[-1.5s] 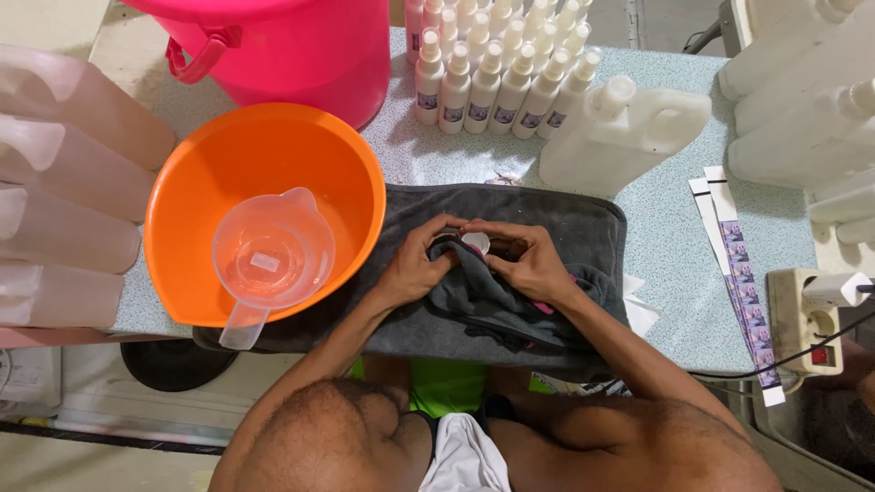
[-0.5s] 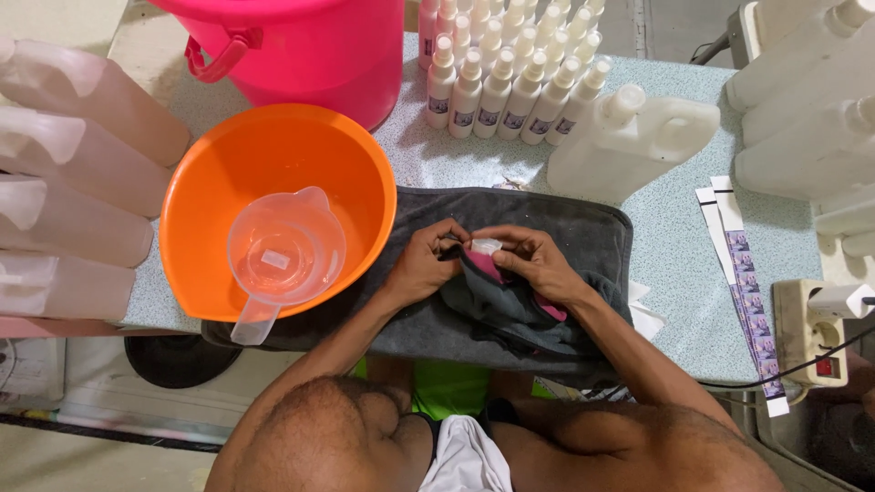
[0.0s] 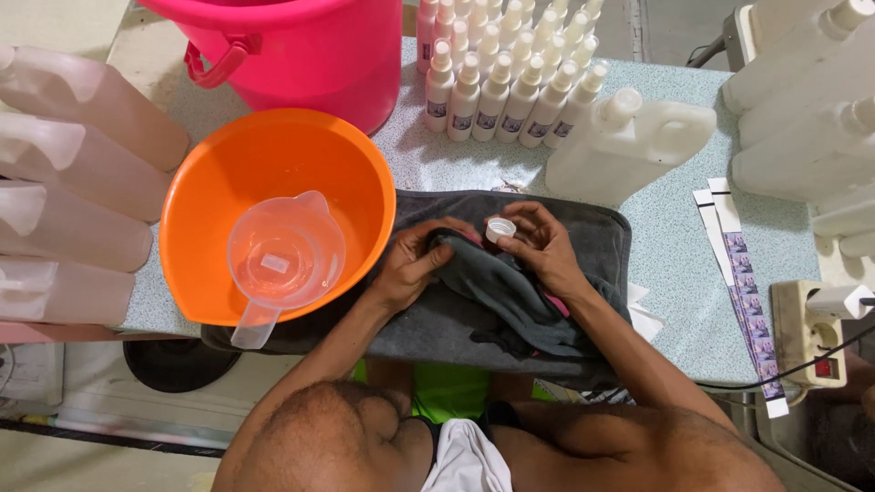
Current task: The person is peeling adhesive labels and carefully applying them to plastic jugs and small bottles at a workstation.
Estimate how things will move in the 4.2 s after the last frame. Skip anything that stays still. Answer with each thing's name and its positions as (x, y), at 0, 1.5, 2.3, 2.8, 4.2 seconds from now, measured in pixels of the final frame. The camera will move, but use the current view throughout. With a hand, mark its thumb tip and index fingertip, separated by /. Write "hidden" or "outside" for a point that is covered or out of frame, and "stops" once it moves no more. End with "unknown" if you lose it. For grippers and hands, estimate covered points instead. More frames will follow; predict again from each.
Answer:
small white plastic cap: (500, 230) (488, 237) (485, 249) (492, 233) (479, 253)
left hand: (459, 244)/(464, 236) (483, 257)/(477, 250) (469, 241)/(459, 236) (455, 230)/(457, 228) (480, 244)/(473, 242)
right hand: (497, 241)/(504, 214) (489, 251)/(488, 243) (480, 263)/(483, 264) (492, 247)/(497, 245) (474, 266)/(485, 264)

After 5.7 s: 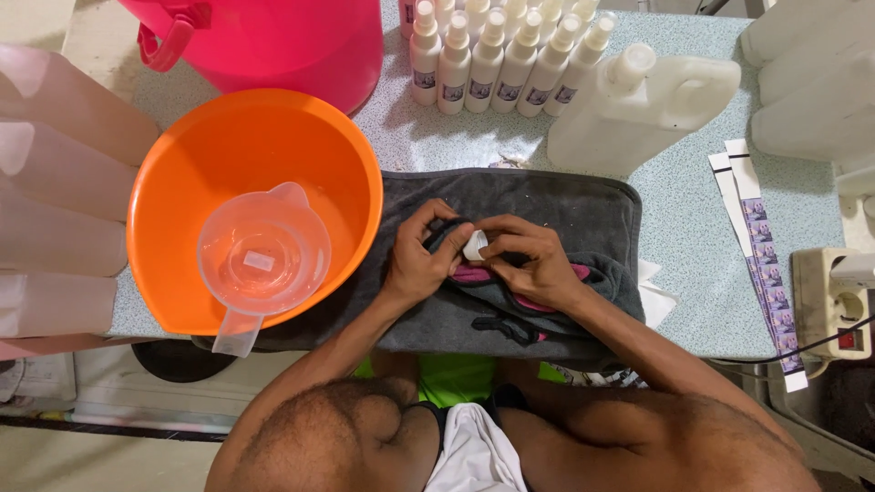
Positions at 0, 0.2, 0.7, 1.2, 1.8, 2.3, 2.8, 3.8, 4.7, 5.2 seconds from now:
left hand: (463, 226)/(457, 228) (467, 228)/(461, 230) (465, 228)/(459, 231) (470, 232)/(463, 234) (482, 241)/(471, 241) (457, 219)/(450, 226) (481, 237)/(467, 237) (467, 228)/(457, 229) (483, 239)/(473, 239) (483, 239)/(472, 239)

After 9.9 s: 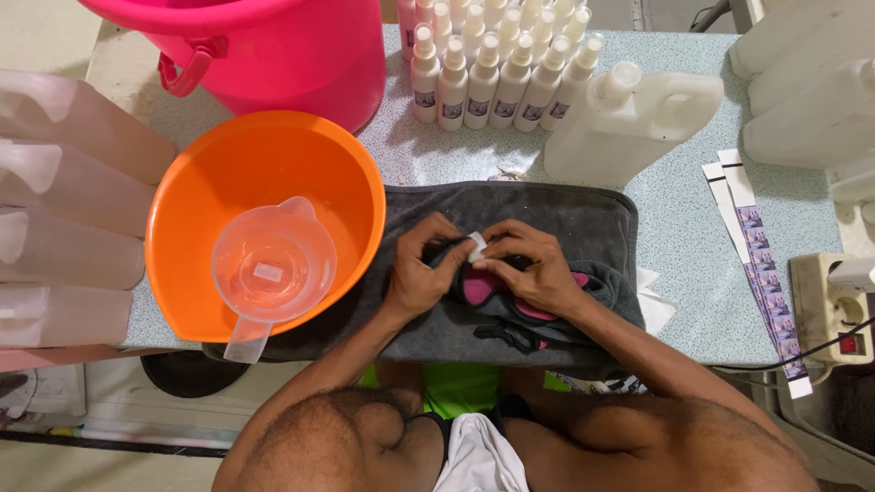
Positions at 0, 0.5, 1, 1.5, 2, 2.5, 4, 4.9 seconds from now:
small white plastic cap: (476, 247) (473, 253) (479, 241) (505, 222) (533, 226) (536, 215) (530, 244) (527, 240)
gray and pink cloth: (520, 305) (520, 305) (524, 304) (522, 295) (551, 312) (549, 329) (533, 319) (531, 313)
left hand: (473, 241)/(462, 245) (472, 238)/(461, 243) (480, 244)/(469, 248) (458, 226)/(466, 226) (520, 316)/(532, 309) (483, 296)/(509, 295) (504, 258)/(532, 247) (500, 247)/(528, 238)
right hand: (478, 259)/(477, 261) (475, 261)/(478, 261) (482, 254)/(483, 255) (517, 219)/(507, 227) (555, 213)/(521, 199) (552, 189)/(499, 202) (524, 252)/(527, 223) (523, 254)/(522, 230)

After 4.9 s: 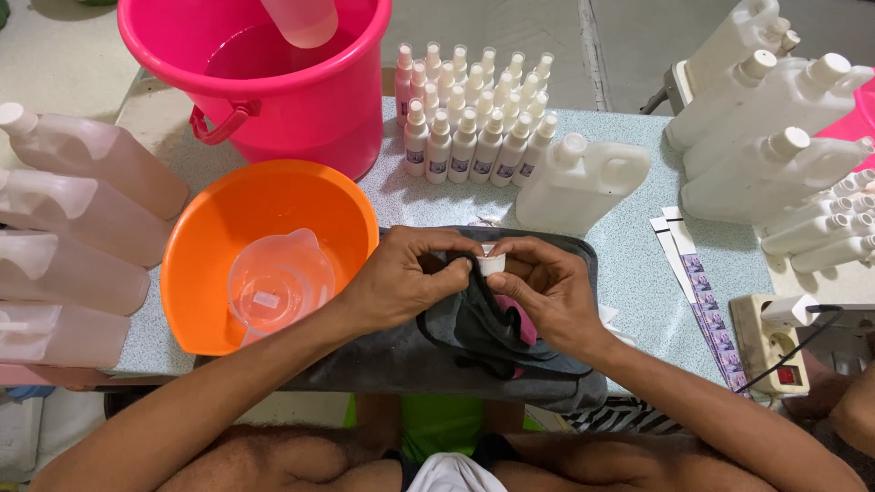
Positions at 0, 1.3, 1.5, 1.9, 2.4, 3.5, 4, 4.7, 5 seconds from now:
left hand: (470, 266)/(492, 260) (473, 272)/(478, 262) (475, 269)/(479, 265) (470, 261)/(479, 253) (474, 267)/(481, 265) (473, 251)/(478, 240) (476, 269)/(486, 247) (480, 280)/(474, 260) (476, 277)/(469, 263)
right hand: (490, 274)/(489, 255) (479, 274)/(480, 249) (475, 277)/(477, 252) (477, 273)/(478, 248) (476, 279)/(481, 254) (487, 268)/(491, 255) (480, 277)/(481, 250) (474, 280)/(473, 256) (473, 283)/(473, 256)

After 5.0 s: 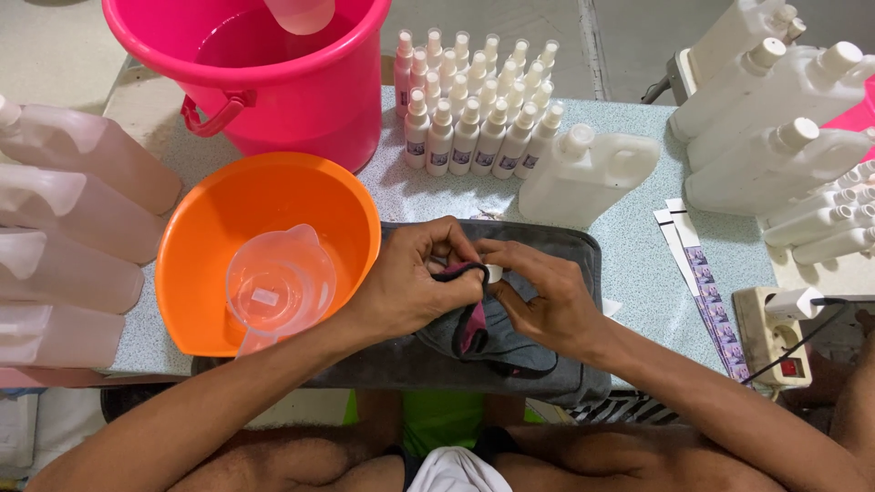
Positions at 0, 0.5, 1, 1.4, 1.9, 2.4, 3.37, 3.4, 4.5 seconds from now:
gray and pink cloth: (489, 324) (491, 326) (489, 330) (489, 332) (490, 330) (491, 334) (491, 338) stops
left hand: (485, 275)/(478, 260) (486, 274)/(478, 265) (487, 280)/(478, 270) (489, 283)/(479, 271) (480, 275)/(480, 267) (490, 280)/(482, 266) (482, 279)/(475, 274) (482, 277)/(476, 273) (478, 285)/(468, 284)
right hand: (482, 281)/(482, 253) (482, 285)/(482, 259) (478, 287)/(482, 267) (479, 287)/(485, 278) (476, 282)/(487, 280) (478, 282)/(489, 281) (477, 278)/(485, 281) (477, 278)/(486, 281) (472, 287)/(483, 290)

